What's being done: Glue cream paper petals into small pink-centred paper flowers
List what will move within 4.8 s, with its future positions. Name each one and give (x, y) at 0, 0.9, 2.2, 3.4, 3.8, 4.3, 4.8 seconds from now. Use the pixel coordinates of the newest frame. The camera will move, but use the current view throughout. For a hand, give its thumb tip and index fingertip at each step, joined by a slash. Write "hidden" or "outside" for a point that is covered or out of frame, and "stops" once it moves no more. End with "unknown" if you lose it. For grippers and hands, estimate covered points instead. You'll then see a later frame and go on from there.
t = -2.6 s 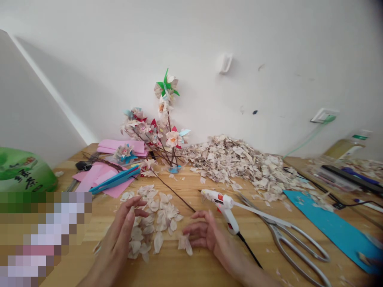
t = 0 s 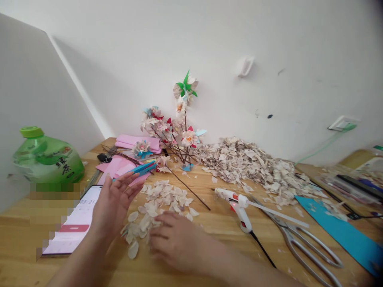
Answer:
cream paper petal: hidden hidden (159, 209) (173, 213) (177, 214) (177, 217) (181, 217)
left hand: (111, 173)/(132, 174) (154, 198)/(147, 178) (155, 192)/(152, 190) (173, 210)/(164, 197) (178, 214)/(168, 202) (182, 216)/(171, 205) (186, 218)/(171, 203)
right hand: (151, 261)/(150, 251) (175, 217)/(162, 214) (163, 216)/(166, 199) (176, 217)/(178, 198) (183, 223)/(183, 201) (244, 251)/(245, 246) (226, 208)/(225, 203)

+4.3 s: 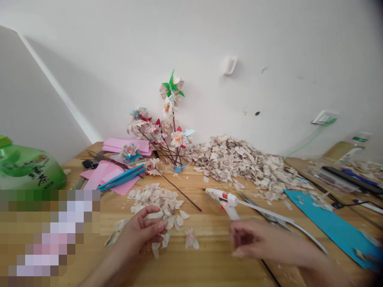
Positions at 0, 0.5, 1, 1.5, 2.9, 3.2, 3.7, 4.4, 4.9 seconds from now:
white hot glue gun: (227, 200) (227, 200) (225, 233) (223, 233) (222, 233) (222, 232) (223, 234) stops
cream paper petal: (164, 222) (168, 222) (174, 219) stops
right hand: (233, 252)/(234, 247) (216, 208)/(216, 203) (211, 249)/(207, 242) (210, 246)/(205, 232) (209, 247)/(208, 242) (209, 245)/(208, 242) (209, 247)/(209, 248) (211, 246)/(215, 248) (211, 244)/(215, 247)

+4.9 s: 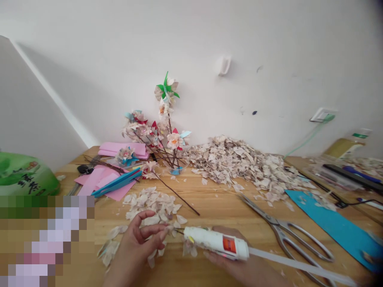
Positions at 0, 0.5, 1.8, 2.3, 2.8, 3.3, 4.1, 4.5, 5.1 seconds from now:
white hot glue gun: (220, 243) (228, 211) (231, 207) stops
small pink-centred paper flower: (190, 249) (190, 249) (190, 249) (190, 249) (190, 249) (190, 249) (191, 246) (193, 262) (193, 269)
cream paper petal: (171, 228) (168, 229) (74, 167) (72, 188) (111, 191) (167, 205) (167, 218) (175, 237) (184, 258)
left hand: (167, 228)/(153, 213) (166, 228)/(152, 214) (65, 172)/(50, 162) (63, 188)/(50, 177) (109, 194)/(98, 184) (166, 204)/(153, 196) (166, 219)/(152, 208) (172, 237)/(163, 215) (177, 265)/(185, 267)
right hand: (208, 252)/(213, 254) (218, 216)/(215, 211) outside unknown

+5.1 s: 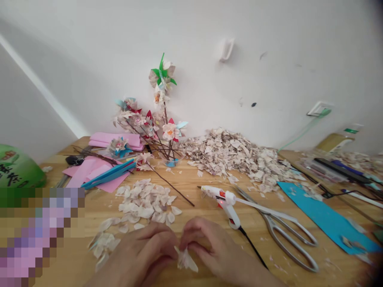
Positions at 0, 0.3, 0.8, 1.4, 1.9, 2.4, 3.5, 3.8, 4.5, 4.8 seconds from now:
small pink-centred paper flower: (186, 258) (186, 259) (184, 259) (183, 263) (184, 260) (184, 258) (178, 263) (180, 264) (180, 270) (178, 268)
left hand: (169, 256)/(177, 258) (170, 254)/(177, 259) (168, 261)/(184, 257) (160, 263)/(191, 250) outside/(189, 247) (170, 270)/(175, 219) (177, 238)/(174, 213) (177, 239)/(173, 212) (180, 248)/(179, 215) (177, 237)/(175, 208)
right hand: (193, 244)/(184, 240) (193, 245)/(183, 242) (195, 250)/(181, 232) (194, 252)/(181, 232) (191, 249)/(182, 231) (191, 247)/(185, 222) (184, 254)/(182, 225) (185, 256)/(184, 229) (185, 260)/(183, 231) (182, 261)/(182, 232)

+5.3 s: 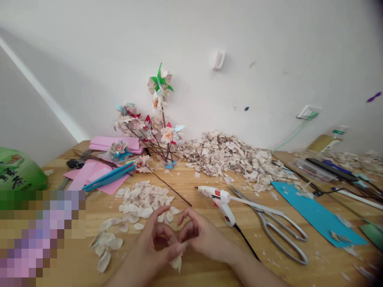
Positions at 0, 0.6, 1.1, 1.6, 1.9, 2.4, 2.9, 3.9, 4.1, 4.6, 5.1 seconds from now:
small pink-centred paper flower: (177, 258) (176, 266) (177, 249) (177, 244) (177, 242) (183, 233) (182, 235) (179, 237) (181, 235) (181, 239) (174, 249)
left hand: (181, 240)/(169, 207) (184, 247)/(172, 215) (176, 229)/(166, 207) (174, 225)/(164, 207) (172, 220)/(164, 207) (178, 237)/(170, 214) (180, 241)/(173, 214) (183, 245)/(174, 216) (175, 234)/(169, 214) (140, 194)/(135, 190) (121, 192)/(115, 185)
right hand: (178, 253)/(180, 225) (181, 261)/(178, 234) (181, 249)/(181, 225) (179, 245)/(182, 220) (177, 242)/(178, 227) (186, 234)/(183, 213) (185, 233)/(185, 211) (186, 233)/(185, 213) (187, 229)/(187, 211) (189, 237)/(176, 223) (185, 235)/(171, 226)

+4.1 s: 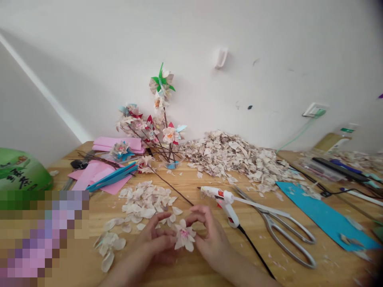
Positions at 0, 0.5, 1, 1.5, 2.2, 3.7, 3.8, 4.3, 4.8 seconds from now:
small pink-centred paper flower: (184, 236) (184, 240) (177, 250) (185, 248) (182, 250) stops
left hand: (178, 235)/(172, 214) (142, 195)/(138, 190) (124, 193)/(118, 185) (107, 191)/(102, 183) (129, 233)/(149, 215) (159, 214)/(147, 203) (159, 214)/(147, 203) (159, 212)/(148, 209) (161, 216)/(154, 215)
right hand: (190, 230)/(190, 211) (192, 238)/(179, 223) (188, 236)/(174, 226) (190, 230)/(177, 217) (197, 232)/(183, 210) (162, 225)/(174, 206) (162, 226)/(173, 206) (161, 228)/(172, 205) (165, 233)/(171, 208)

